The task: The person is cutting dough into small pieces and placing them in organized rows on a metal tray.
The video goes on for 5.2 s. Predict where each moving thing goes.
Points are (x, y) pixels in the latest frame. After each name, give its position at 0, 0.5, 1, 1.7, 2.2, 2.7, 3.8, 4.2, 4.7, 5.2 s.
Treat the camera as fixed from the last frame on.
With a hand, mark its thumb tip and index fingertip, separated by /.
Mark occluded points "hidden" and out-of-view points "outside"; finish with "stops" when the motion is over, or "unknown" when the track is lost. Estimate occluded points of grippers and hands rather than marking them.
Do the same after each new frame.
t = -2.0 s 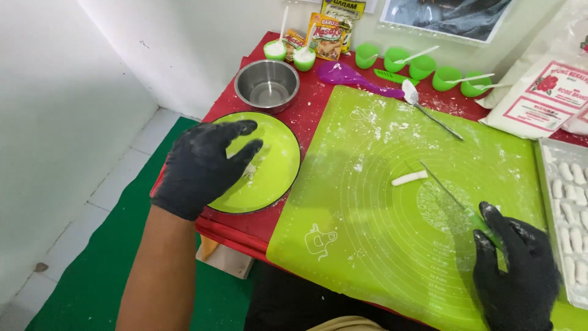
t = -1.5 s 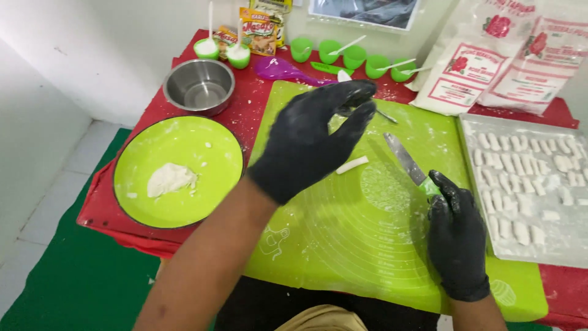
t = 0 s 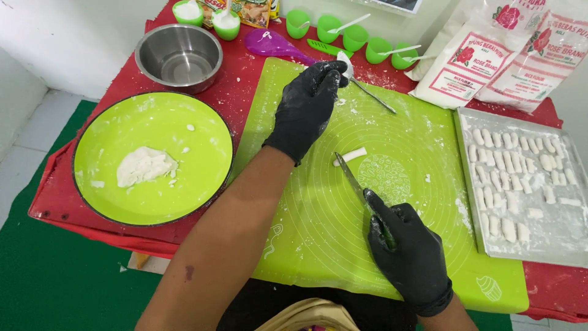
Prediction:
knife with green patterned handle: (364, 198) (361, 199) (389, 184) (395, 181) (411, 178) (401, 180) (376, 190) stops
tiny white dough scrap: (336, 164) (336, 164) (365, 138) hidden hidden hidden (163, 146) stops
left hand: (333, 75)/(343, 67) (333, 75)/(344, 65) (370, 97)/(365, 96) (366, 140)/(373, 130) (288, 110)/(283, 98) (206, 113)/(192, 91) (330, 78)/(338, 63) (333, 78)/(341, 63) stops
right hand: (375, 225)/(371, 194) (374, 229)/(367, 196) (405, 207)/(401, 179) (409, 204)/(409, 179) (423, 203)/(427, 177) (409, 201)/(418, 177) (385, 213)/(385, 185) (384, 212)/(384, 187) stops

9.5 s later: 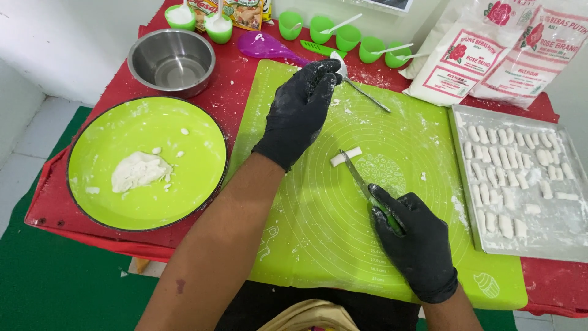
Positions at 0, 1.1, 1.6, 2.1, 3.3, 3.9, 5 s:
knife with green patterned handle: (367, 191) (368, 190) (369, 190) (366, 189) (368, 190) (371, 190) (377, 89)
right hand: (377, 213)/(375, 188) (377, 211)/(376, 187) (378, 210)/(376, 187) (377, 210)/(374, 188) (380, 209)/(375, 187) (382, 211)/(379, 189) (400, 90)/(393, 81)

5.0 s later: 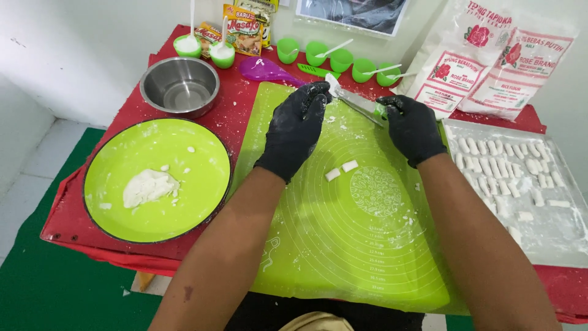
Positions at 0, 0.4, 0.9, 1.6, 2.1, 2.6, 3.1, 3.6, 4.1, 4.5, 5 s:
left hand: (321, 96)/(322, 83) (322, 98)/(325, 85) (324, 100)/(329, 88) stops
right hand: (391, 107)/(384, 99) (390, 109)/(386, 98) (343, 176)/(337, 156) (343, 169)/(333, 161) (342, 169)/(331, 157) (340, 170)/(332, 150) (346, 169)/(333, 150) stops

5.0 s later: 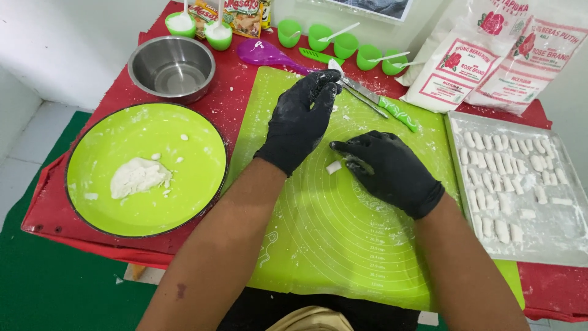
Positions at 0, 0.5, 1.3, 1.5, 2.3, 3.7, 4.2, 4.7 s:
short white dough piece: (351, 159) (352, 158) (353, 158) (354, 157) (354, 160) hidden (372, 150) hidden
left hand: (333, 87)/(337, 77) (332, 87)/(338, 77) (332, 86)/(337, 78) (333, 87)/(338, 78) (332, 89)/(337, 80) (332, 89)/(337, 81) (334, 87)/(339, 79) (343, 102)/(348, 90)
right hand: (348, 161)/(334, 146) (353, 163)/(341, 142) (358, 160)/(346, 146) (365, 157)/(351, 140) (350, 167)/(336, 154) (364, 153)/(350, 142) (374, 148)/(368, 136) (502, 139)/(509, 118)

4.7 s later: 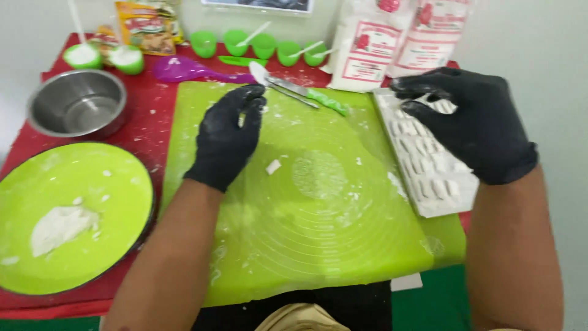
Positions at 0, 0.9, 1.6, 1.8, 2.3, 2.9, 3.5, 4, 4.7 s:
short white dough piece: (273, 166) (273, 166) (273, 166) (273, 166) (273, 166) (272, 166) (274, 166) (278, 162) (288, 152)
left hand: (257, 103)/(259, 91) (261, 109)/(265, 99) (260, 109)/(263, 96) (261, 108)/(265, 97) (235, 92)/(232, 77) (241, 93)/(237, 75) (242, 96)/(241, 78) stops
right hand: (401, 107)/(401, 87) (463, 138)/(457, 126) (470, 149)/(466, 134) (467, 139)/(465, 122) (276, 184)/(271, 152) (267, 177)/(265, 146) (267, 172)/(261, 141) (269, 169)/(264, 139) (297, 142)/(289, 124)

